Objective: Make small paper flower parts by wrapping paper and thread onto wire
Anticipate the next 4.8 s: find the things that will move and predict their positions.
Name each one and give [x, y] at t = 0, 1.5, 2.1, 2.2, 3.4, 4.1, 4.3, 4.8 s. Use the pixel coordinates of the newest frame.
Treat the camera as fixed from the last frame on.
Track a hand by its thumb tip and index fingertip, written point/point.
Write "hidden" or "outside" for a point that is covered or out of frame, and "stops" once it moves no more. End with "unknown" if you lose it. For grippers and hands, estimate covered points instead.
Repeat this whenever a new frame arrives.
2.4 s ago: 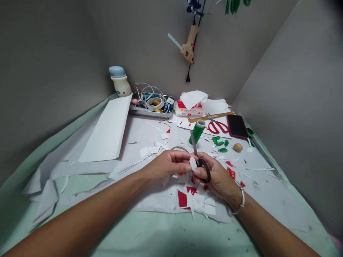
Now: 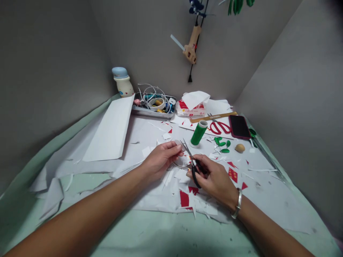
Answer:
black-handled scissors: [193, 162] [194, 163] [194, 163] [194, 163] [195, 163] [200, 160] [203, 159] [198, 163]
small red and white paper petal: [178, 144] [180, 146] [180, 146] [180, 146] [179, 145] [180, 146] [182, 148] [185, 151]
left hand: [185, 147]/[183, 151] [184, 151]/[186, 151] [185, 151]/[186, 151] [185, 150]/[186, 152] [187, 150]/[183, 154] [186, 151]/[183, 153] [187, 151]/[185, 152] [187, 152]/[191, 147]
right hand: [189, 172]/[190, 160] [192, 174]/[191, 159] [195, 173]/[192, 159] [195, 173]/[192, 159] [200, 173]/[192, 160] [199, 168]/[195, 158] [199, 163]/[195, 157] [204, 164]/[191, 165]

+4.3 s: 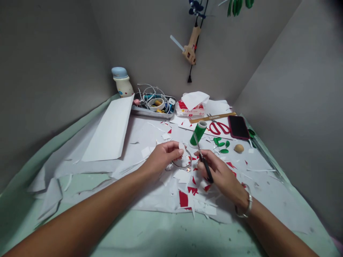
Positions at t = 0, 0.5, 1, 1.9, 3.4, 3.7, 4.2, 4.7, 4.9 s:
black-handled scissors: [203, 159] [197, 164] [201, 158] [202, 161] [197, 167] [197, 168] [195, 169] stops
small red and white paper petal: [181, 148] [184, 151] [191, 160] [175, 136] [182, 145] stops
left hand: [187, 151]/[184, 152] [187, 153]/[191, 147] [193, 166]/[196, 158] [175, 137]/[179, 134] [182, 146]/[186, 142] stops
right hand: [198, 164]/[195, 157] [204, 164]/[190, 166] [192, 164]/[194, 154] [211, 167]/[195, 168] [203, 174]/[191, 173] [199, 173]/[190, 173] [195, 175]/[188, 173] [193, 176]/[187, 172] [192, 176]/[187, 173]

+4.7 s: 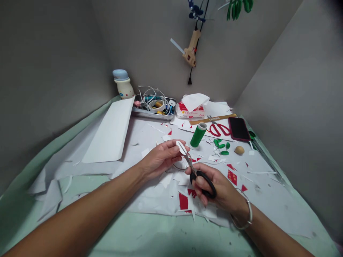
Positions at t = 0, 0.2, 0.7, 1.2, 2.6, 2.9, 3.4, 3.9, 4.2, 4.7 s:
black-handled scissors: [195, 172] [194, 173] [191, 175] [191, 174] [190, 190] stops
small red and white paper petal: [181, 147] [181, 147] [177, 149] [176, 149] [173, 143] [173, 143] [180, 154] [187, 169] [183, 173] [180, 161]
thin roll of white tape: [181, 161] [181, 161] [181, 161] [181, 161] [181, 161] [181, 161] [189, 165] [196, 161] [195, 161] [202, 164]
left hand: [182, 148]/[185, 145] [181, 148]/[185, 144] [178, 144]/[177, 147] [179, 146]/[176, 150] [176, 141]/[174, 143] [176, 140]/[175, 143] [183, 154]/[182, 157] [189, 173]/[187, 175] [186, 171]/[182, 175] [181, 155]/[181, 158]
right hand: [193, 178]/[187, 175] [192, 179]/[187, 175] [186, 181]/[184, 173] [186, 181]/[184, 171] [204, 201]/[190, 191] [194, 162]/[194, 165] [199, 156]/[195, 156] [200, 151]/[194, 149] [197, 153]/[192, 144] [204, 154]/[197, 147]

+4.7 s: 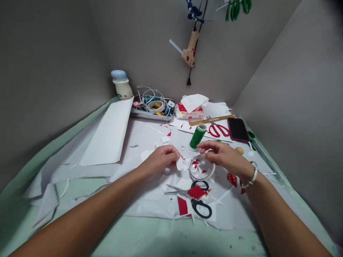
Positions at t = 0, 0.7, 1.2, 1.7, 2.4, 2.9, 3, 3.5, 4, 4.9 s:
small red and white paper petal: [180, 163] [185, 171] [176, 157] [180, 163] [176, 158] [177, 158] [176, 157] [180, 164] [189, 169] [185, 163]
thin roll of white tape: [202, 167] [201, 164] [190, 157] [190, 159] [189, 158] [190, 162] [190, 162] [191, 156] [194, 148] [192, 154]
left hand: [181, 157]/[180, 160] [187, 165]/[186, 166] [178, 152]/[179, 153] [181, 156]/[179, 159] [178, 153]/[177, 155] [179, 151]/[179, 154] [178, 150]/[179, 153] [182, 157]/[181, 159] [190, 161]/[186, 163] [185, 160]/[187, 155]
right hand: [203, 156]/[197, 149] [204, 154]/[197, 145] [202, 156]/[196, 157] [196, 161]/[190, 163] [197, 159]/[189, 163] [197, 163]/[190, 164] [197, 163]/[191, 165] [199, 153]/[194, 154] [196, 154]/[194, 155] [188, 164]/[187, 167]

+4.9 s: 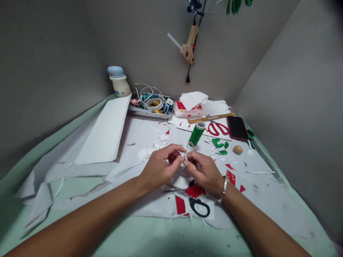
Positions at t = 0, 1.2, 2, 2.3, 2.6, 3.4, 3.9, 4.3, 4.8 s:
small red and white paper petal: [182, 161] [178, 161] [183, 156] [185, 154] [189, 154] [181, 152] stops
thin roll of white tape: [189, 152] [186, 159] [187, 169] [188, 170] [192, 163] [188, 165] [185, 167] stops
left hand: [183, 159]/[185, 153] [182, 154]/[180, 157] [188, 160]/[187, 161] [188, 160]/[187, 162] [188, 157]/[185, 152] [179, 151]/[180, 149] [180, 153]/[185, 152] stops
right hand: [185, 162]/[185, 166] [187, 162]/[184, 155] [186, 157]/[187, 159] [186, 159]/[187, 160] [193, 152]/[197, 154] [190, 156]/[189, 158] [185, 158]/[184, 159] stops

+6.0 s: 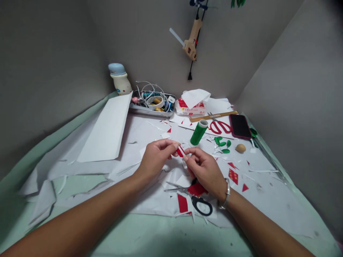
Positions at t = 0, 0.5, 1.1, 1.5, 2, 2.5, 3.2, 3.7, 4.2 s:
small red and white paper petal: [180, 151] [181, 152] [182, 155] [182, 154] [182, 155] [183, 154] [177, 149] [176, 145] [174, 143]
thin roll of white tape: [187, 166] [188, 167] [188, 168] [188, 168] [189, 168] [190, 168] [187, 162] [186, 159] [183, 159]
left hand: [180, 145]/[181, 149] [182, 146]/[182, 149] [182, 150]/[182, 149] [181, 151]/[182, 148] [181, 153]/[181, 150] [183, 152]/[184, 148] [178, 142]/[178, 147] [176, 140]/[176, 144] [175, 139]/[173, 142]
right hand: [185, 157]/[183, 157] [186, 157]/[184, 158] [188, 159]/[186, 160] [189, 159]/[187, 160] [189, 161]/[186, 162] [190, 160]/[187, 160] [191, 156]/[190, 148] [204, 203]/[197, 197] [208, 202]/[199, 197]

